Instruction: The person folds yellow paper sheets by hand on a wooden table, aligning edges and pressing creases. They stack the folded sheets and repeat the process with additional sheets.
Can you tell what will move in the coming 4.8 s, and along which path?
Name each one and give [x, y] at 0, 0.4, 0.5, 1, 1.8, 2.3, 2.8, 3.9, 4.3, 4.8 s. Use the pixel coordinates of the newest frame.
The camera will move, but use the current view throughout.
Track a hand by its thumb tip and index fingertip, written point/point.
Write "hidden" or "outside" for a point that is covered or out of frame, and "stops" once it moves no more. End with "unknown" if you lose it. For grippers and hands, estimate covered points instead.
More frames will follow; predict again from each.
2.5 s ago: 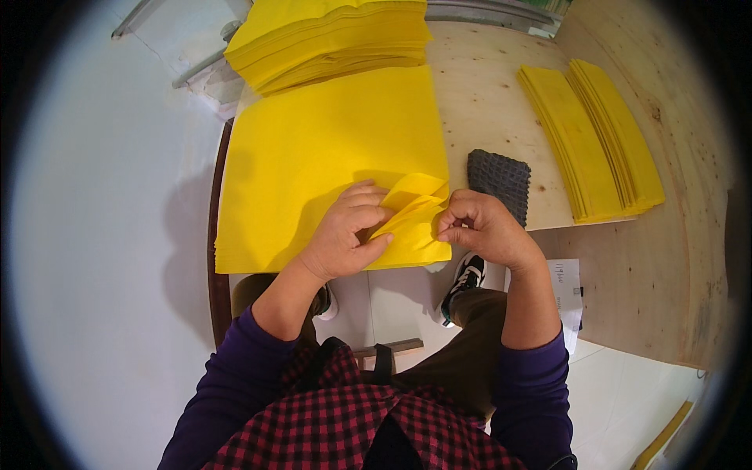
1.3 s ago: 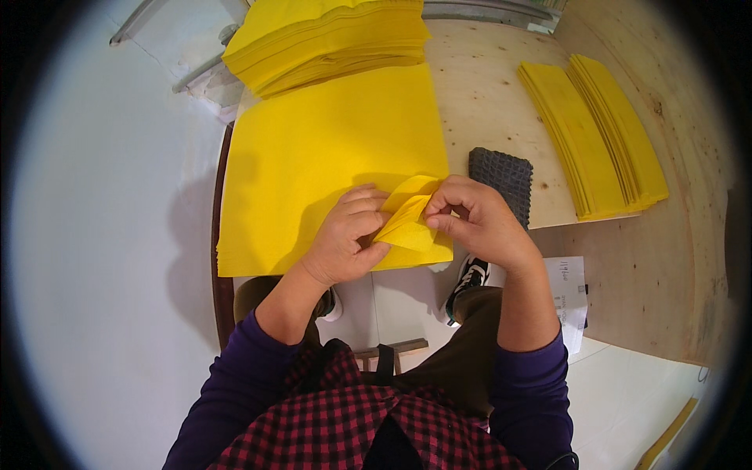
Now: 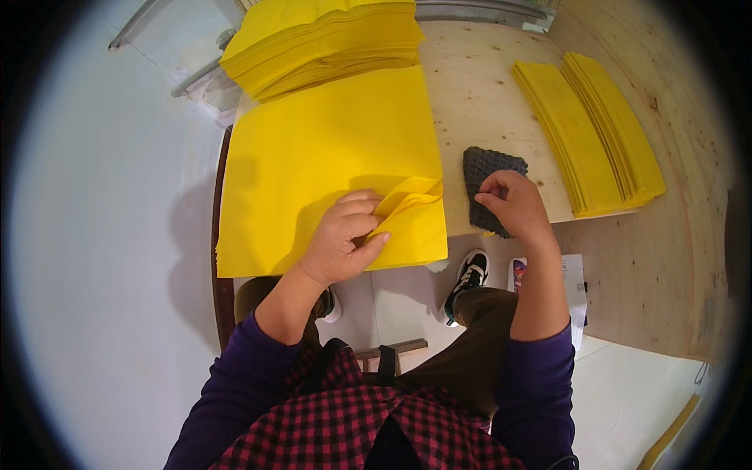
bunch of yellow paper sheets: [331, 164] [330, 165] [330, 166] [329, 167] [328, 164] [320, 166] [313, 172] [305, 168] [299, 166] [306, 170]
left hand: [386, 236]/[375, 233] [386, 234]/[372, 233] [387, 234]/[371, 233] [388, 236]/[374, 233] [388, 241]/[388, 230] [391, 247]/[401, 209] [300, 264]/[298, 227] [226, 238]/[223, 225] [219, 232]/[223, 219] [217, 230]/[221, 218]
right hand: [477, 202]/[486, 196] [484, 195]/[487, 187] [478, 204]/[480, 193] [436, 234]/[437, 227] [444, 228]/[442, 173] [431, 230]/[415, 178] [429, 222]/[422, 209] [453, 196]/[451, 192] [444, 186]/[444, 181] [442, 183]/[446, 178]

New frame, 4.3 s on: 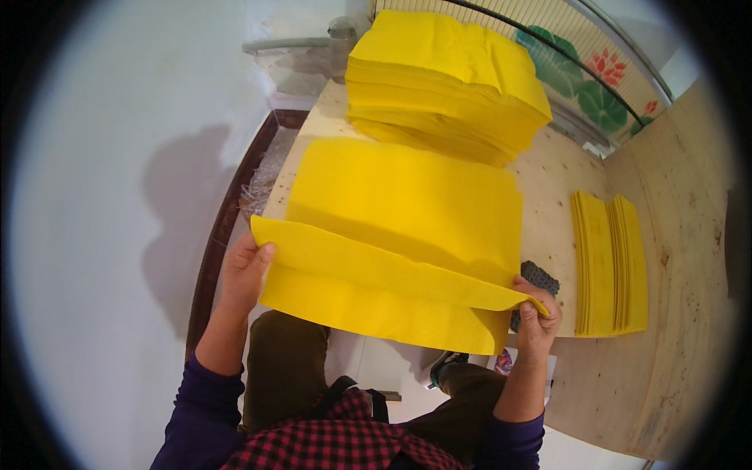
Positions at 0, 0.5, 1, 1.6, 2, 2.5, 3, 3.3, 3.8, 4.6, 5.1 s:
bunch of yellow paper sheets: [405, 229] [405, 233] [401, 240] [443, 151] [423, 156] [400, 239] [404, 236] [403, 234] [400, 237] [408, 239] [413, 232]
left hand: [271, 248]/[280, 234] [268, 244]/[276, 230] [268, 247]/[276, 238] [270, 87]/[278, 96] [218, 138]/[230, 134] [267, 268]/[274, 262] [272, 257]/[279, 248] [275, 254]/[280, 251] [285, 243]/[279, 252] [288, 240]/[278, 247] [288, 239]/[278, 247]
right hand: [521, 301]/[517, 294] [512, 292]/[514, 288] [510, 318]/[518, 307] [603, 187]/[602, 188] [624, 258]/[628, 249] [511, 325]/[516, 321] [518, 300]/[521, 294] [512, 289]/[526, 275] [510, 283]/[528, 266] [513, 284]/[538, 256] [365, 294]/[399, 244]

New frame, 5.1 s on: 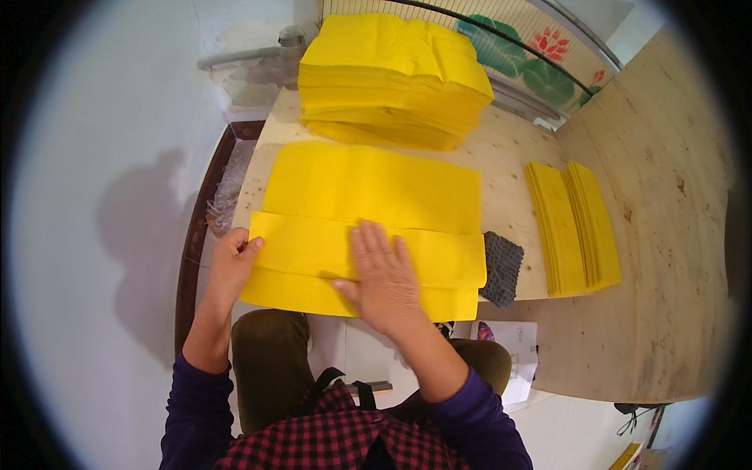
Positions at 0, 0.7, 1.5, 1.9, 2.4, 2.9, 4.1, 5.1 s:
left hand: [258, 241]/[250, 250] [366, 270]/[366, 236] [335, 249]/[312, 208] [330, 248]/[307, 207] [248, 234]/[238, 211] [275, 265]/[282, 259] [262, 248]/[265, 236] [267, 221]/[271, 221]
right hand: [337, 281]/[362, 230] [422, 271]/[455, 236] [322, 261]/[352, 215] [423, 259]/[456, 225] [427, 254]/[459, 221] [427, 256]/[460, 223] [483, 263]/[469, 262] [479, 245]/[470, 240]

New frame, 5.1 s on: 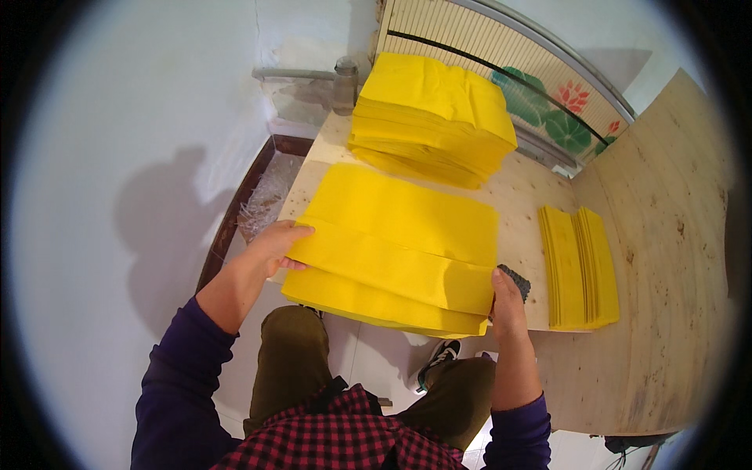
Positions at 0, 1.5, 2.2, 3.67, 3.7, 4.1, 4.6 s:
bunch of yellow paper sheets: [402, 237] [399, 231] [394, 256] [400, 260] [399, 260] [395, 259] [390, 257]
left hand: [312, 227]/[313, 229] [321, 185]/[323, 184] [303, 221]/[306, 218] [407, 260]/[409, 229] [406, 260]/[408, 229] unknown
right hand: [492, 273]/[484, 269] [491, 235]/[493, 231] [487, 261]/[490, 260] [522, 263]/[512, 247] [526, 263]/[514, 246] unknown

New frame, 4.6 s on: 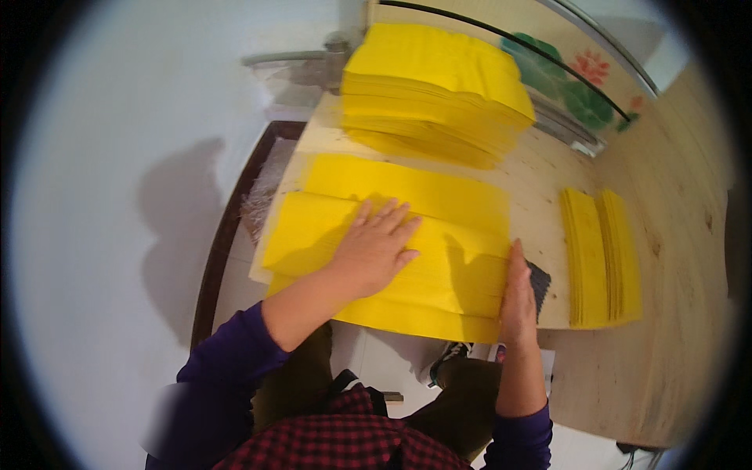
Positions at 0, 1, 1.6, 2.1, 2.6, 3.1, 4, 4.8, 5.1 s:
left hand: [411, 254]/[414, 218] [391, 241]/[395, 209] [383, 234]/[387, 204] [382, 241]/[389, 212] [382, 245]/[388, 218] [376, 248]/[380, 220] [440, 234]/[425, 202] [361, 223]/[338, 189] [359, 223]/[334, 190]

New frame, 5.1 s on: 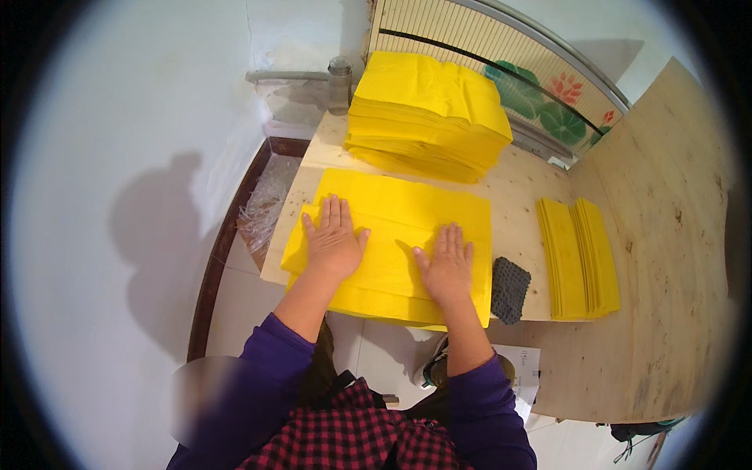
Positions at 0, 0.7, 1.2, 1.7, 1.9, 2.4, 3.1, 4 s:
bunch of yellow paper sheets: [390, 253] [384, 248] [384, 251] [377, 255] [374, 253] [370, 256] [370, 250] [371, 248]
left hand: [362, 230]/[340, 201] [322, 200]/[328, 191] [319, 222]/[325, 212] [294, 218]/[299, 225] [307, 231]/[309, 232] [300, 220]/[309, 228] [309, 203]/[311, 206] [317, 199]/[318, 207]
right hand: [413, 249]/[445, 226] [425, 246]/[450, 225] [397, 239]/[415, 213] [355, 220]/[359, 202] [332, 216]/[335, 199] [325, 232]/[323, 217] [341, 196]/[348, 203] [344, 200]/[352, 188]

